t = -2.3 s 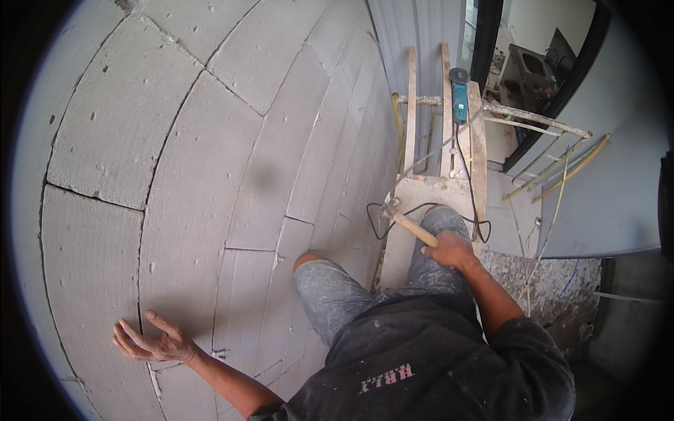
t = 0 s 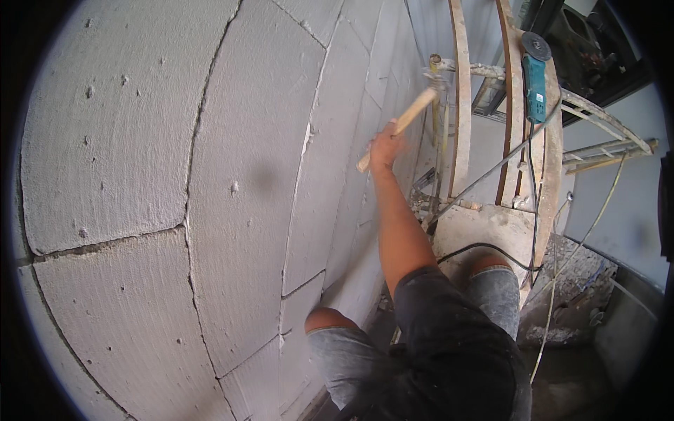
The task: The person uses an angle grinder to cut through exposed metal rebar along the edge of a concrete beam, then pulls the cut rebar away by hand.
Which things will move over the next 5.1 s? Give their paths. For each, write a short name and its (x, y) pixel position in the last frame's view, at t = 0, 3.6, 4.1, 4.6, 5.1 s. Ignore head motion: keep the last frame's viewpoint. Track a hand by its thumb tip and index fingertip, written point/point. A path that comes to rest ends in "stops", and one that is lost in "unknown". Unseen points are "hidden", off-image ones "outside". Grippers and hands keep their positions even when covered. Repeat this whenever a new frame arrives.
claw hammer with wooden handle: (405, 119) (451, 290) (457, 297) (452, 284) (451, 277)
right hand: (395, 115)/(386, 128) (433, 304)/(436, 303) (440, 315)/(448, 306) (440, 304)/(452, 278) (436, 299)/(449, 277)

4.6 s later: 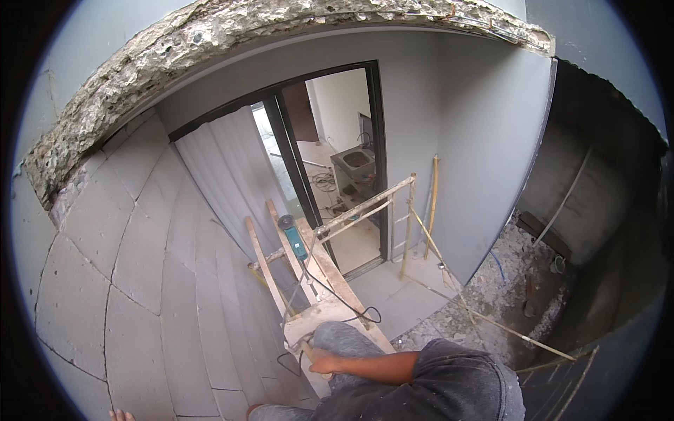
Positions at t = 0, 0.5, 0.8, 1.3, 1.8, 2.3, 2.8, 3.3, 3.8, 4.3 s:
claw hammer with wooden handle: (311, 354) (310, 353) (310, 353) (311, 354) (301, 341) (485, 83) (474, 50) (483, 52) (398, 235) (333, 333)
right hand: (313, 367)/(311, 353) (312, 368)/(313, 356) (309, 368)/(315, 360) (310, 369)/(315, 360) (307, 353)/(305, 350) (479, 99)/(462, 103) (477, 53)/(465, 58) (479, 55)/(466, 59) (388, 264)/(390, 275) (335, 352)/(348, 358)

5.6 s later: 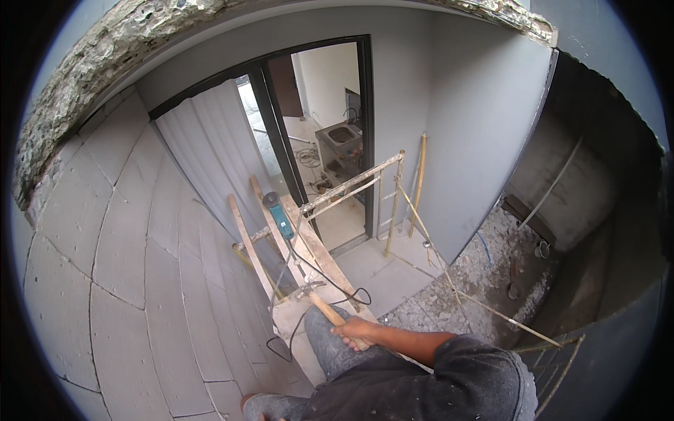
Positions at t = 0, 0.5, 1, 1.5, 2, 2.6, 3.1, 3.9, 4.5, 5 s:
claw hammer with wooden handle: (331, 315) (333, 314) (348, 293) (350, 289) (339, 278) (321, 274) (334, 280) (315, 272) (335, 300) (345, 270)
left hand: (281, 419)/(262, 411) outside (129, 418)/(107, 410) (132, 416)/(108, 407) (130, 418)/(108, 408) (132, 419)/(110, 409) (132, 420)/(109, 409) outside/(108, 415) (137, 418)/(113, 405) (138, 412)/(114, 400)
right hand: (329, 331)/(342, 336) (336, 330)/(346, 333) (353, 306)/(359, 310) (359, 299)/(369, 302) (349, 292)/(357, 292) (335, 282)/(342, 283) (346, 297)/(351, 298) (326, 289)/(332, 291) (349, 311)/(355, 312) (364, 279)/(371, 276)

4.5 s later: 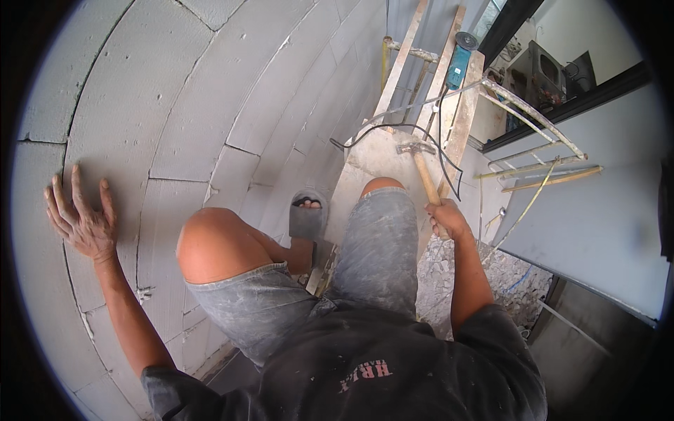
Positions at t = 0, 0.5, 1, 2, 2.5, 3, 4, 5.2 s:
claw hammer with wooden handle: (428, 183) (466, 175) (443, 151) (498, 276) (495, 323) (390, 331) (325, 292) hidden
left hand: (101, 176)/(76, 161) (108, 167)/(80, 153) (89, 202)/(65, 199) outside outside outside (296, 1)/outside (455, 86)/(440, 65)
right hand: (426, 206)/(428, 212) (469, 204)/(476, 209) (443, 192)/(449, 198) (480, 286)/(474, 291) (474, 325)/(466, 329) (359, 307)/(350, 308) (309, 278)/(302, 285) (398, 336)/(394, 330)

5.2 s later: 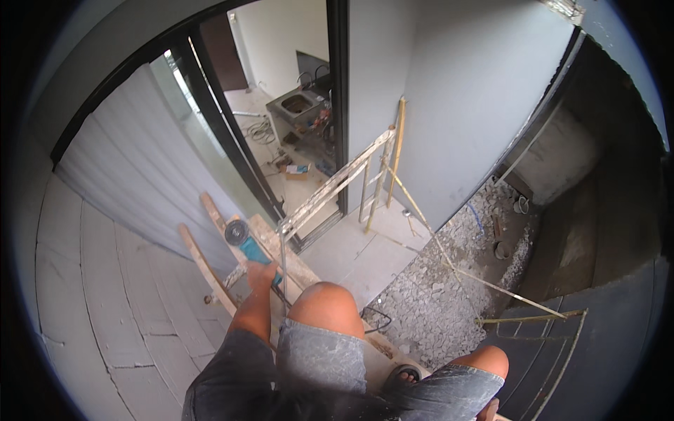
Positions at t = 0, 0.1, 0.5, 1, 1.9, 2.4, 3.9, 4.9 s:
teal corded angle grinder: (253, 250) (250, 250) (246, 232) (430, 191) (480, 203) (490, 89) outside outside
left hand: (277, 263)/(251, 262) (272, 264)/(251, 264) (260, 251)/(257, 243) (413, 244)/(407, 190) (421, 263)/(427, 248) (476, 184)/(466, 145) (489, 4)/outside outside
right hand: (491, 386)/(485, 387) (498, 371)/(493, 372) (460, 252)/(462, 258) (420, 189)/(408, 183) (480, 190)/(471, 186) (477, 85)/(483, 85) outside outside

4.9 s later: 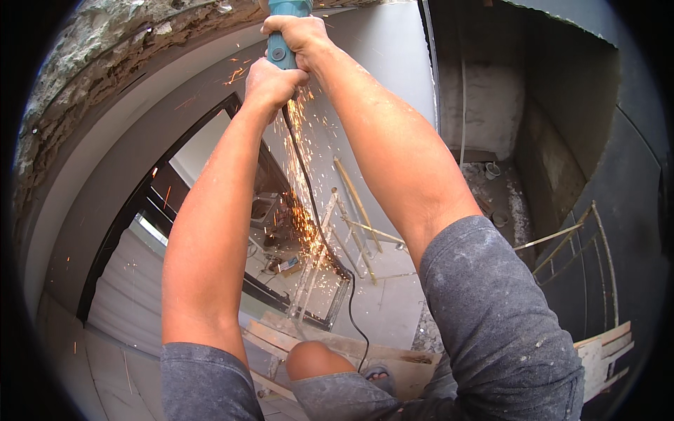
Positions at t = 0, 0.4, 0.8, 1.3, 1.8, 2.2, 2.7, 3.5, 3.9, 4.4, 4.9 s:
teal corded angle grinder: (285, 19) (285, 19) (312, 132) (287, 215) (282, 221) (280, 222) (273, 221) (295, 222) (360, 212) (411, 211) (412, 205)
thin piece of metal rebar: outside outside outside outside outside outside (370, 160) hidden hidden hidden hidden
left hand: (305, 79)/(293, 79) (306, 81)/(295, 81) (342, 178)/(337, 170) (326, 243)/(317, 235) (320, 246)/(313, 240) (319, 245)/(313, 240) (308, 244)/(304, 239) (327, 244)/(321, 239) (383, 257)/(377, 243) (413, 273)/(412, 246) (418, 268)/(414, 244)
right hand: (263, 29)/(273, 30) (263, 30)/(274, 32) (294, 138)/(308, 137) outside outside outside (380, 137)/(389, 143) (416, 228)/(432, 235) (357, 229)/(362, 229) (405, 211)/(401, 211) (402, 210)/(405, 208)

